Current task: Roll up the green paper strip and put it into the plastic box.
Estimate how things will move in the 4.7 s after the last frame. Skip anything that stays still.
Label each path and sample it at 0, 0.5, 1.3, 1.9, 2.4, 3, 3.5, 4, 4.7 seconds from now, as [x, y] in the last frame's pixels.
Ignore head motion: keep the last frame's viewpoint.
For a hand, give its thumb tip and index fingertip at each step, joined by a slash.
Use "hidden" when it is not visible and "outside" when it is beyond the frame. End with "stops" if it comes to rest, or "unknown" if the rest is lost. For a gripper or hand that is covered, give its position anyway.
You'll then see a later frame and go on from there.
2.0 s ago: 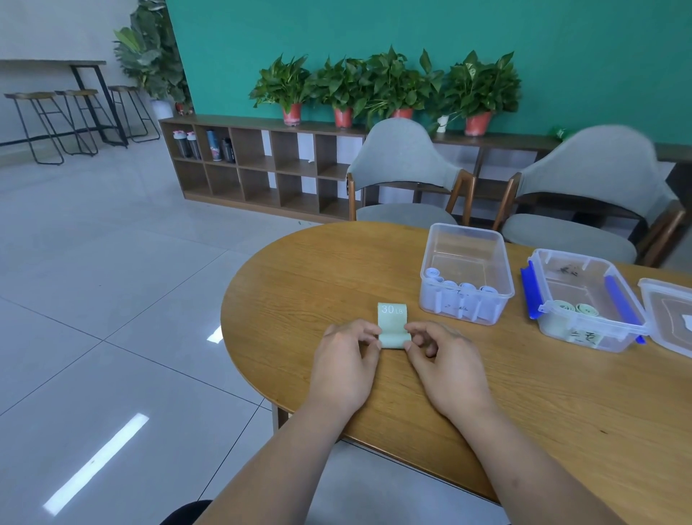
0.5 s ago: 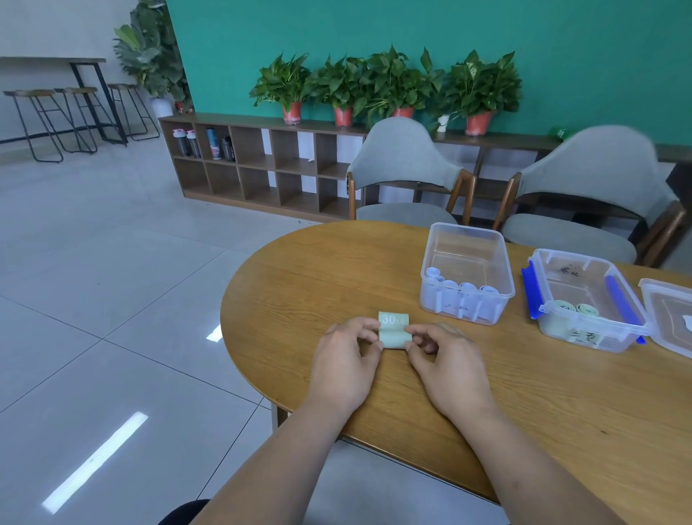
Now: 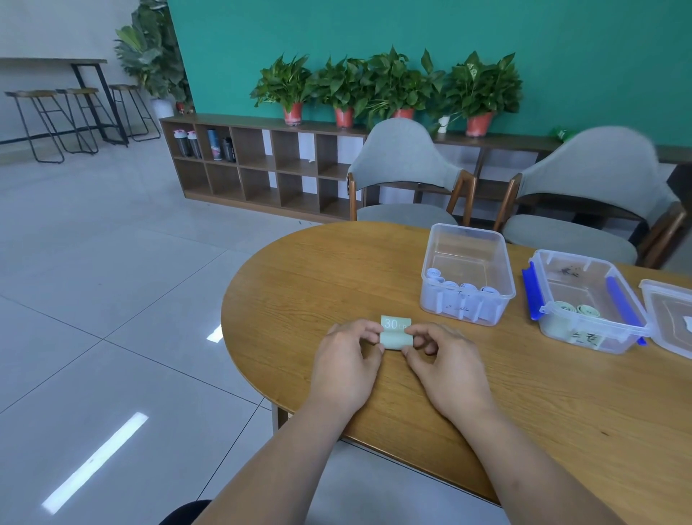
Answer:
green paper strip: [396, 336] [397, 337] [393, 339] [393, 337] [397, 335] [396, 339] [396, 341] [397, 337] [471, 330]
left hand: [379, 344]/[382, 327] [382, 343]/[383, 329] [379, 339]/[383, 328] [387, 350]/[386, 320] [391, 341]/[389, 327] [391, 346]/[396, 332] [387, 344]/[397, 329] [387, 337]/[395, 316] [475, 322]/[458, 318]
right hand: [405, 351]/[406, 334] [403, 352]/[406, 335] [403, 345]/[403, 331] [402, 342]/[404, 330] [406, 346]/[403, 320] [398, 349]/[404, 334] [396, 348]/[405, 332] [400, 348]/[407, 339] [481, 343]/[474, 311]

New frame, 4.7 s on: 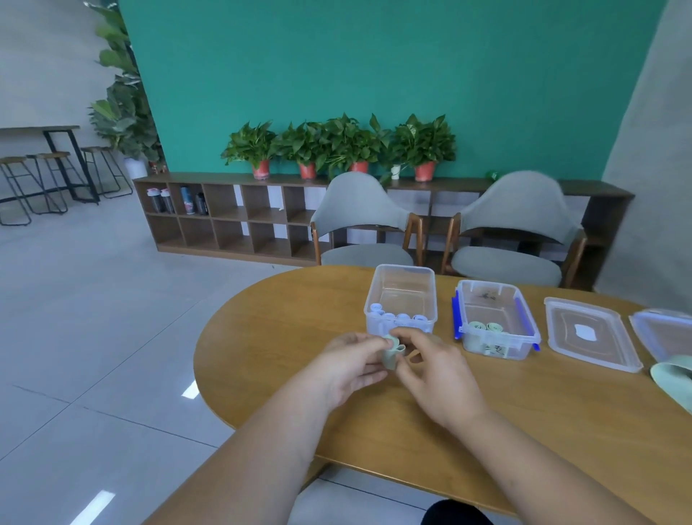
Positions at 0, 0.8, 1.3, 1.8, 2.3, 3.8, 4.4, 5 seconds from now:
green paper strip: [391, 351] [484, 336] [516, 311] [523, 312] [510, 327] [510, 333] stops
left hand: [393, 345]/[383, 342] [480, 328]/[471, 327] [519, 304]/[506, 309] [507, 310]/[503, 306] [499, 338]/[502, 320] [497, 339]/[500, 325] [495, 336]/[496, 316] [517, 336]/[520, 314]
right hand: [398, 360]/[391, 335] [488, 349]/[487, 322] [528, 320]/[520, 300] [533, 313]/[523, 300] [521, 335]/[514, 324] [520, 328]/[507, 329] [523, 321]/[507, 325] [550, 316]/[530, 314]

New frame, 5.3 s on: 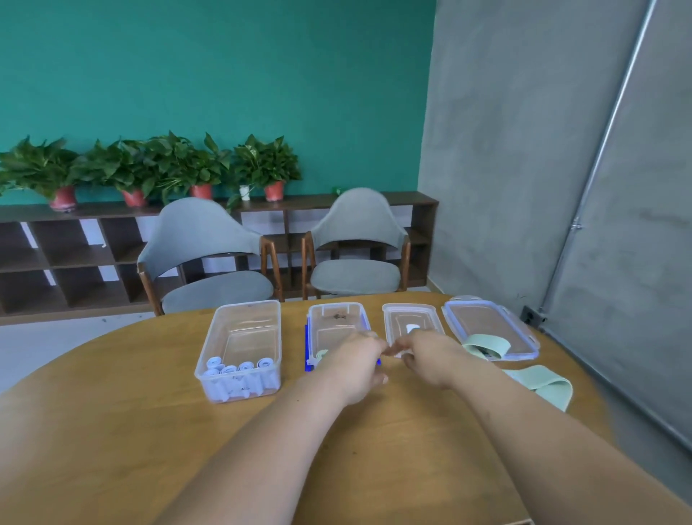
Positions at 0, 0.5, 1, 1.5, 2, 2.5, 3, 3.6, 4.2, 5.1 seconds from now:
green paper strip: [544, 383] [544, 383] [544, 385] [530, 400] [439, 403] [418, 381] [327, 371] [227, 395] [140, 408] [127, 415]
left hand: [385, 373]/[385, 349] [434, 411]/[436, 386] [450, 420]/[449, 396] [437, 409]/[430, 392] [413, 396]/[408, 379] [395, 323]/[392, 309] [308, 301]/[309, 292] [192, 302]/[204, 304] [87, 329]/[86, 326] [133, 484]/[144, 468]
right hand: [408, 354]/[389, 352] [466, 404]/[443, 389] [476, 402]/[488, 391] [466, 394]/[452, 394] [441, 363]/[434, 365] [412, 313]/[401, 308] [332, 295]/[331, 285] [202, 311]/[208, 306] [116, 330]/[122, 326] [158, 475]/[146, 467]

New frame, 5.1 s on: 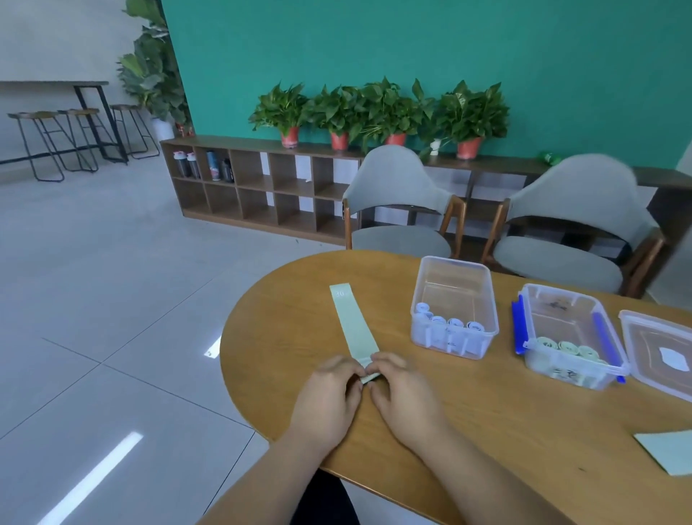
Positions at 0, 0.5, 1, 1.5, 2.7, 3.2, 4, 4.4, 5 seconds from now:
green paper strip: [354, 326] [356, 337] [357, 342] stops
left hand: [358, 384]/[367, 375] [325, 378]/[342, 364] [358, 388]/[352, 356] [353, 405]/[357, 390] [349, 395]/[354, 390] [348, 389]/[352, 385] [347, 389]/[350, 380] [349, 388]/[351, 384] [350, 383]/[351, 379]
right hand: [374, 386]/[365, 374] [369, 380]/[365, 376] [374, 385]/[370, 373] [373, 396]/[364, 384] [371, 397]/[369, 396] [373, 394]/[371, 391] [370, 392]/[373, 388] [373, 391]/[374, 394] [371, 386]/[371, 384]

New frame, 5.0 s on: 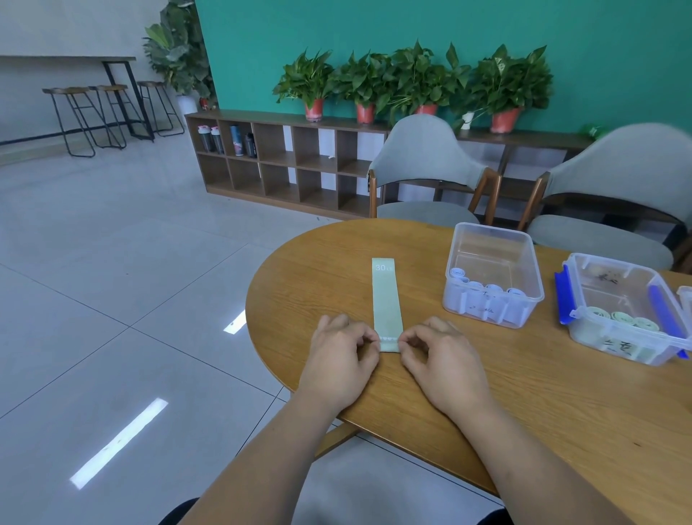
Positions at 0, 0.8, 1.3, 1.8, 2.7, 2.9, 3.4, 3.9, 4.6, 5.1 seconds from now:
left hand: [380, 342]/[381, 339] [378, 345]/[380, 335] [378, 340]/[381, 332] [376, 341]/[381, 333] [377, 341]/[380, 330] [377, 340]/[380, 330] [379, 338]/[381, 332] [379, 341]/[381, 323] stops
right hand: [401, 347]/[401, 346] [400, 346]/[398, 339] [402, 345]/[398, 340] [402, 343]/[401, 339] [403, 346]/[402, 336] [406, 344]/[403, 334] [407, 341]/[405, 337] [407, 345]/[405, 329] [407, 345]/[402, 325] [409, 342]/[405, 331]

